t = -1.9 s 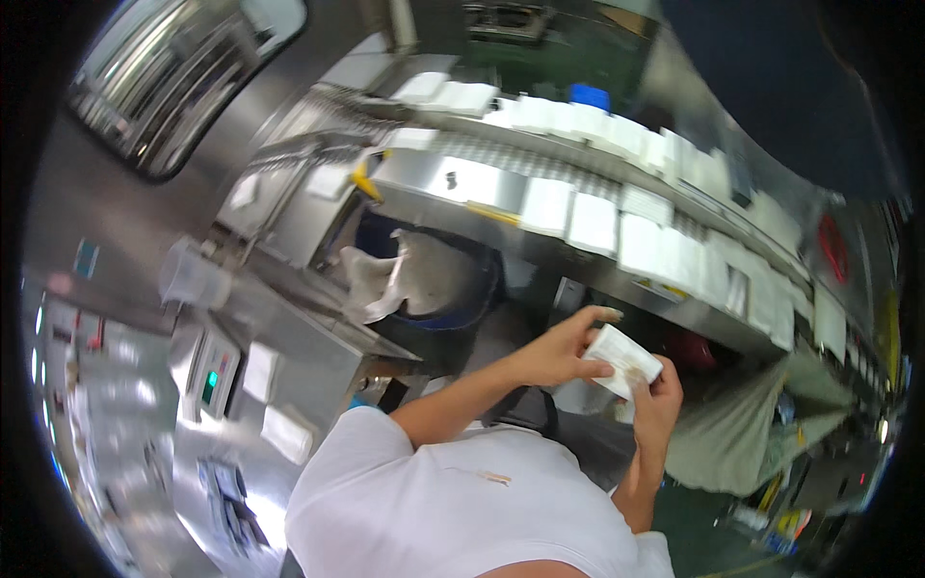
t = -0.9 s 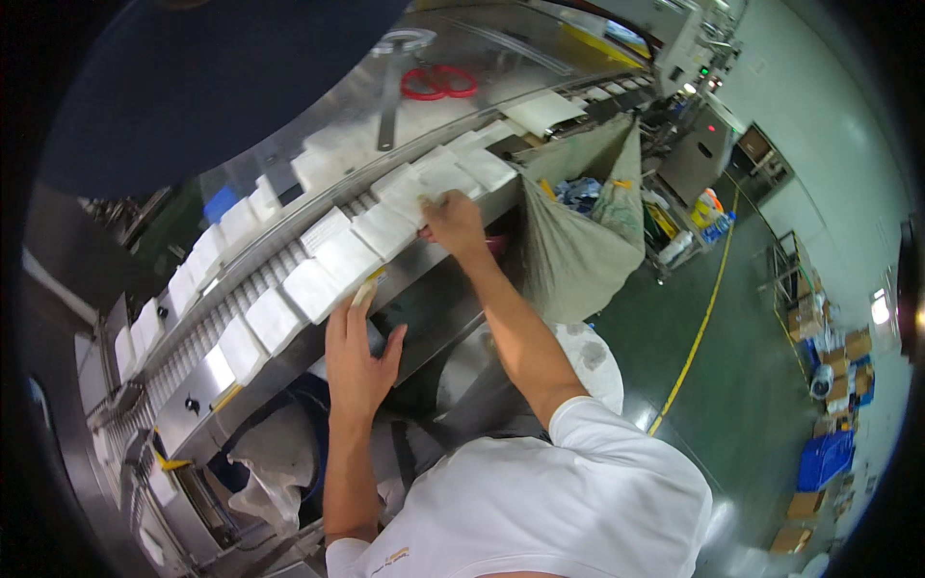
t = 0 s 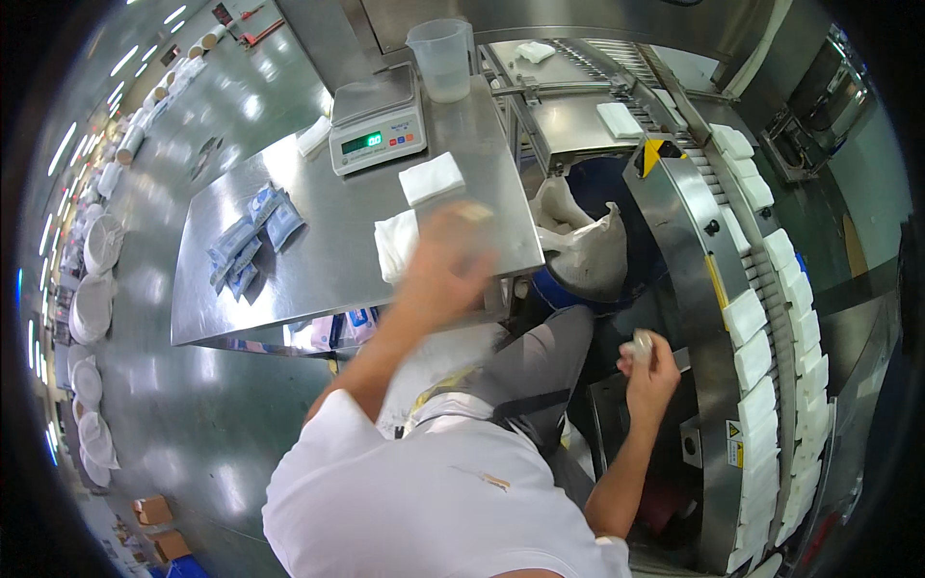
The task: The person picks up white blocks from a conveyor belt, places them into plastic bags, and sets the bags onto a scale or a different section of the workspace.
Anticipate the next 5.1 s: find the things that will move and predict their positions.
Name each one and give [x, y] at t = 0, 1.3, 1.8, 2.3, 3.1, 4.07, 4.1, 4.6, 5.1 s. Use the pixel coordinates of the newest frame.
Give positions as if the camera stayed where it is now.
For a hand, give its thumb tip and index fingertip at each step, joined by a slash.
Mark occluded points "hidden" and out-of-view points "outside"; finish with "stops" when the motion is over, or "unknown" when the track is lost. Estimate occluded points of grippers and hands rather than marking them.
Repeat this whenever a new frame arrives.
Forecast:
white folded tissue stack: [396, 246] [678, 465] [693, 497] [666, 512] [658, 487] [645, 501] [645, 502] [641, 502] [657, 469]
left hand: [487, 256]/[486, 223] [642, 442]/[676, 417] [649, 482]/[686, 454] [636, 476]/[660, 472] [628, 466]/[660, 443] [621, 482]/[650, 462] [621, 483]/[650, 464] [617, 483]/[643, 465] [629, 451]/[654, 429]
right hand: [646, 347]/[642, 336] [634, 460]/[669, 450] [667, 487]/[679, 483] [650, 501]/[665, 486] [745, 548]/[747, 545] [751, 523]/[747, 528] [751, 524]/[748, 529] [769, 558]/[780, 562] [729, 539]/[748, 534]

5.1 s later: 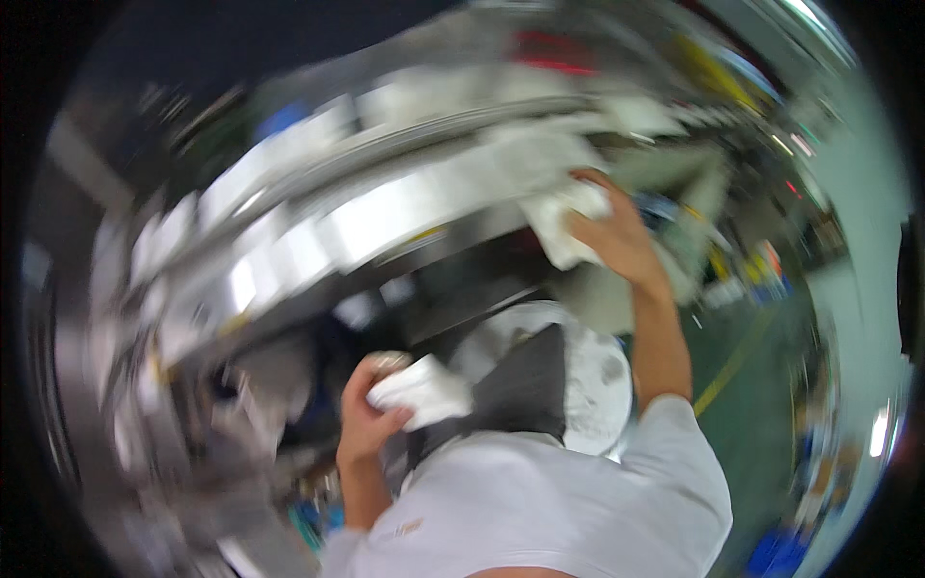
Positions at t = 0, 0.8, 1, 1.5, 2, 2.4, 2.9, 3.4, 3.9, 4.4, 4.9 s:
white folded tissue stack: [422, 393] [285, 502] [315, 460] [337, 453] [358, 446] [348, 412] [318, 401] [341, 328] [665, 332] [740, 296] [787, 311]
crumpled white tissue stack: [565, 221] hidden hidden hidden [246, 550] stops
white folded tissue stack: [263, 272] [263, 272] [260, 267] [254, 257] [339, 164] hidden hidden hidden hidden hidden hidden
left hand: [411, 409]/[398, 365] [285, 519]/[236, 464] [305, 482]/[266, 425] [327, 472]/[297, 413] [348, 469]/[325, 416] [341, 433]/[321, 388] [317, 420]/[297, 379] [337, 351]/[324, 314] [671, 337]/[654, 307] [744, 297]/[728, 282] [793, 318]/[775, 304]
right hand: [568, 219]/[571, 182] [230, 436]/[217, 416] [289, 291]/[270, 239] [273, 269]/[273, 251] [355, 143]/[358, 148] [456, 126]/[461, 89] [441, 72]/[440, 61] [492, 105]/[484, 76] [753, 227]/[750, 223] [763, 145]/[767, 157] [783, 147]/[779, 143]

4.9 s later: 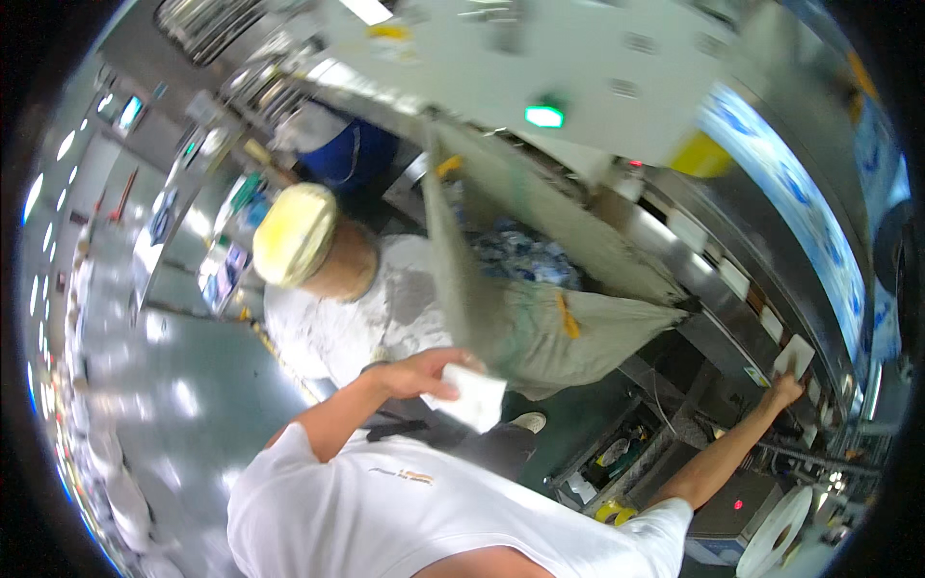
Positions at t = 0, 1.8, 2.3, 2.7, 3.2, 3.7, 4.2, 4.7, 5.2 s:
white folded tissue stack: [468, 396] [283, 86] [270, 63] [244, 88] [242, 99] [273, 105] [287, 118] [297, 127] [298, 131]
white folded tissue stack: [793, 357] [282, 122] [267, 72] [230, 133] [216, 141] stops
left hand: [451, 398]/[472, 373] [275, 86]/[291, 72] [261, 68]/[272, 55] [241, 95]/[254, 75] [237, 104]/[252, 84] [265, 104]/[284, 89] [282, 111]/[296, 102] [289, 130]/[300, 115] [295, 111]/[299, 108]
right hand: [797, 368]/[801, 367] [303, 142]/[315, 127] [290, 82]/[301, 71] [239, 137]/[242, 128] [255, 137]/[260, 130] [297, 95]/[295, 97] [290, 123]/[303, 113] [299, 130]/[310, 126] [298, 129]/[309, 123]

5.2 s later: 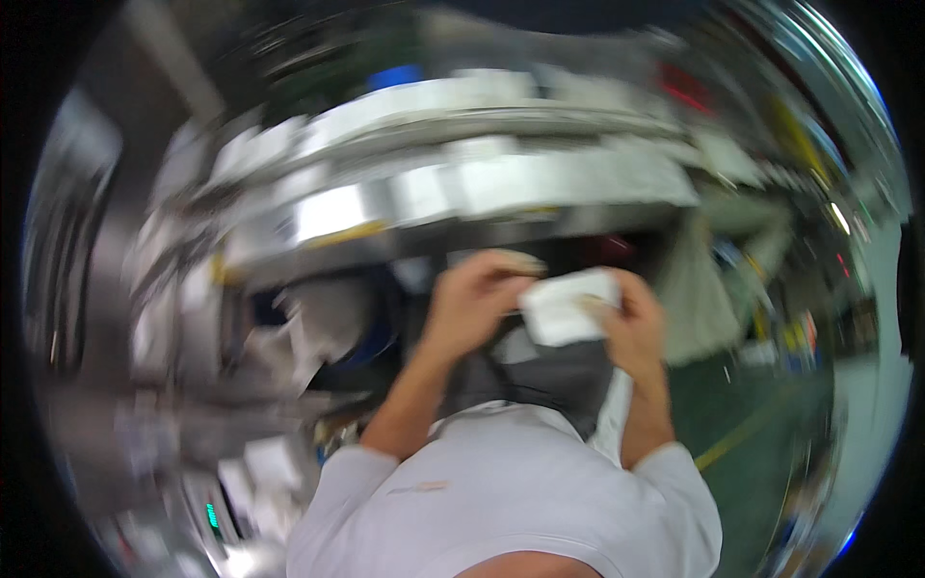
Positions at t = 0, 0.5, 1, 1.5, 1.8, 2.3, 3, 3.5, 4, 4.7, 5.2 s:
white folded tissue stack: [569, 306] [530, 285] [532, 293] [549, 288] [558, 286] [527, 295] [485, 267] [406, 133] [457, 94] hidden hidden
left hand: [519, 282]/[524, 268] [490, 290]/[478, 283] [493, 293]/[471, 262] [504, 302]/[479, 267] [527, 303]/[526, 274] [464, 276]/[440, 248] [472, 274]/[450, 228] [391, 128]/[353, 114] [321, 195]/[292, 186] [420, 318]/[403, 292] [311, 457]/[298, 446]
right hand: [583, 303]/[590, 278] [554, 281]/[559, 253] [549, 296]/[560, 265] [565, 292]/[576, 261] [572, 286]/[580, 258] [546, 295]/[553, 272] [499, 267]/[509, 256] [422, 127]/[428, 130] [453, 117]/[464, 114] [405, 261]/[386, 203] [331, 383]/[314, 376]

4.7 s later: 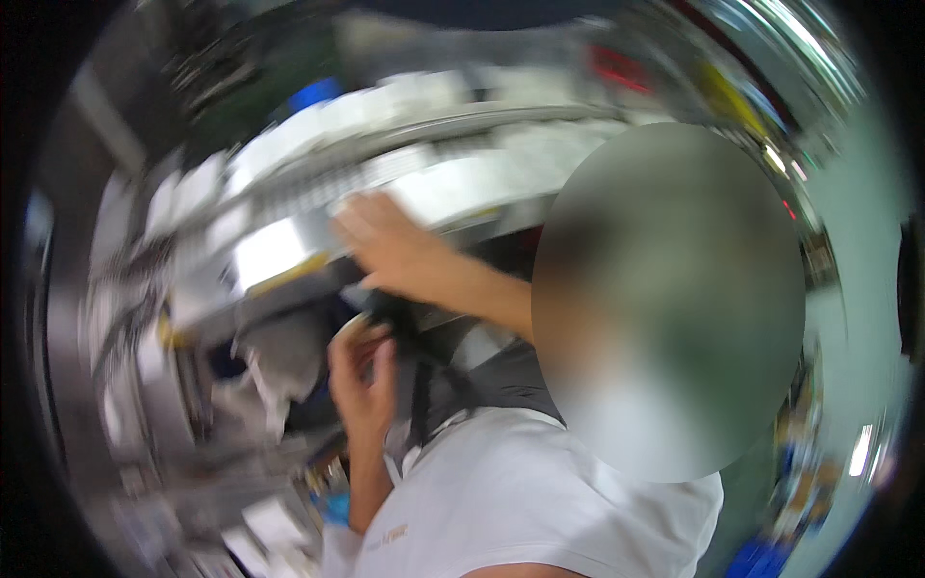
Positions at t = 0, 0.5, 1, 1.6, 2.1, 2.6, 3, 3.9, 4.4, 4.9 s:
crumpled white tissue stack: [279, 564] [279, 564] [278, 566] [280, 556] [241, 546] [345, 392] [465, 334] [485, 341] [486, 333] [505, 331]
left hand: [391, 345]/[369, 320] [299, 503]/[284, 493] [249, 576]/[237, 569] [299, 559]/[260, 556] [290, 571]/[242, 577] [320, 387]/[313, 356] [462, 336]/[430, 286] [461, 350]/[457, 296] [505, 359]/[476, 303] [496, 357]/[481, 301]
right hand: [368, 285]/[343, 224] [306, 422]/[287, 416] [311, 557]/[253, 544] [270, 527]/[256, 532] [236, 522]/[226, 522] [368, 391]/[350, 363] [485, 336]/[475, 317] [509, 309]/[502, 297] [508, 305]/[506, 289] [510, 314]/[509, 273]

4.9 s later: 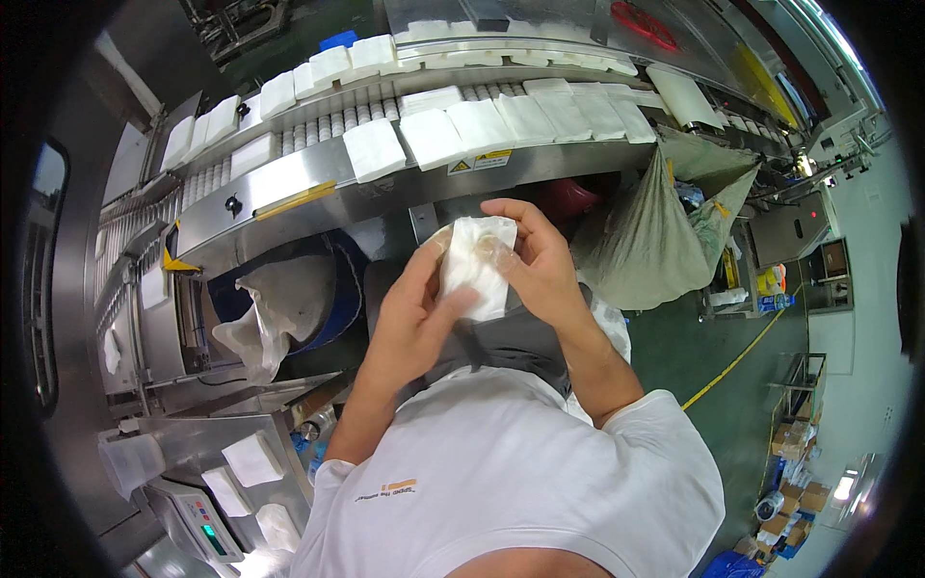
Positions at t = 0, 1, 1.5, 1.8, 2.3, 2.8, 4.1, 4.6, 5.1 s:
crumpled white tissue stack: [478, 266] [486, 259] [483, 282] [477, 299] [471, 268] [536, 259] [485, 332] [452, 346] [455, 364]
left hand: [471, 294]/[458, 237] [479, 285]/[448, 228] [472, 296]/[454, 238] [456, 306]/[447, 239] [457, 287]/[425, 244] [420, 311]/[390, 251] [482, 354]/[441, 291] [455, 363]/[411, 291] [452, 380]/[427, 326]
right hand: [487, 251]/[488, 210] [507, 244]/[501, 231] [491, 257]/[487, 239] [484, 242]/[470, 244] [484, 266]/[481, 252] [547, 267]/[547, 253] [520, 330]/[515, 306] [470, 358]/[462, 322] [470, 357]/[456, 335]

